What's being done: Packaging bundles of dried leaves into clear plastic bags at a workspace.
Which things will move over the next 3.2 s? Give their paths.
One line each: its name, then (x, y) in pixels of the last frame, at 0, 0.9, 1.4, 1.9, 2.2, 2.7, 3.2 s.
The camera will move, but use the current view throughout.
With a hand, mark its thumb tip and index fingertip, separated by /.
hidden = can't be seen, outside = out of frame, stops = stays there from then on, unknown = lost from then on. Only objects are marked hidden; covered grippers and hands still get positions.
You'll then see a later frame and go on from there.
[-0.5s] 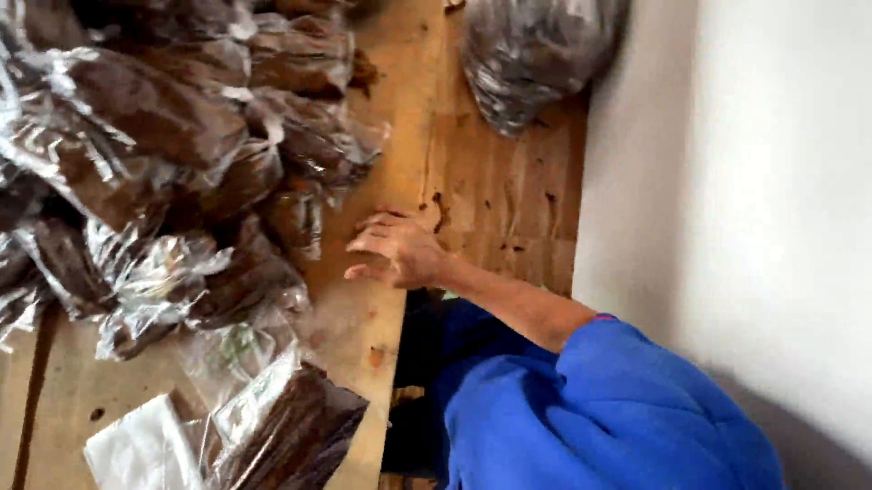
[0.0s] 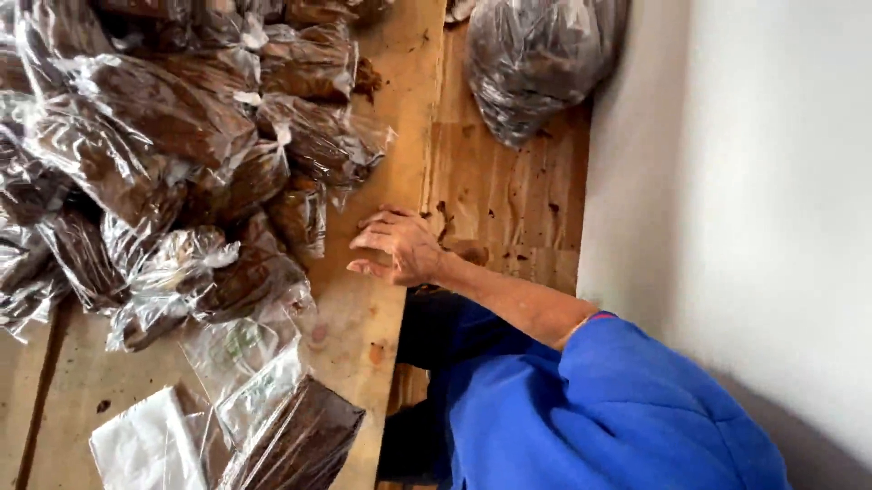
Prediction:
right hand: (349, 266)/(352, 249) outside outside outside outside outside outside

